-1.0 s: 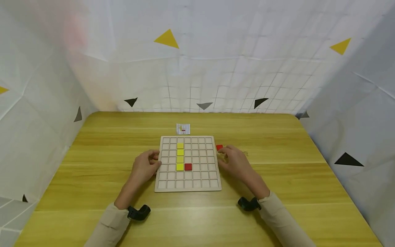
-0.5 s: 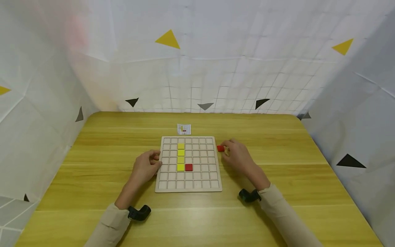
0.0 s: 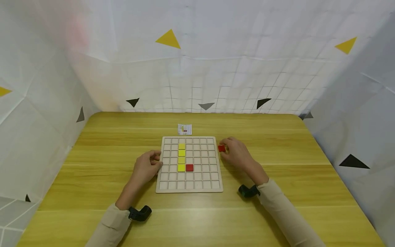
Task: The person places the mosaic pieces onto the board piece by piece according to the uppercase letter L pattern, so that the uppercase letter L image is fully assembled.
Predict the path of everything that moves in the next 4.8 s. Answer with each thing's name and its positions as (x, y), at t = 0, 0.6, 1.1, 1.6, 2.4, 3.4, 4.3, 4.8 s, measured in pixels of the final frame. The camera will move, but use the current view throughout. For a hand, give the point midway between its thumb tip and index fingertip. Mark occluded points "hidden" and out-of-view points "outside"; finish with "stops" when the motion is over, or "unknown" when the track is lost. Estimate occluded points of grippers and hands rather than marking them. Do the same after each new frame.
red square mosaic tile: (222, 148) (222, 148) (225, 149) (225, 150) (228, 150) (216, 159) (203, 165) (198, 167)
right hand: (224, 149) (225, 150) (227, 151) (227, 152) (229, 152) (217, 160) (205, 167) (201, 169)

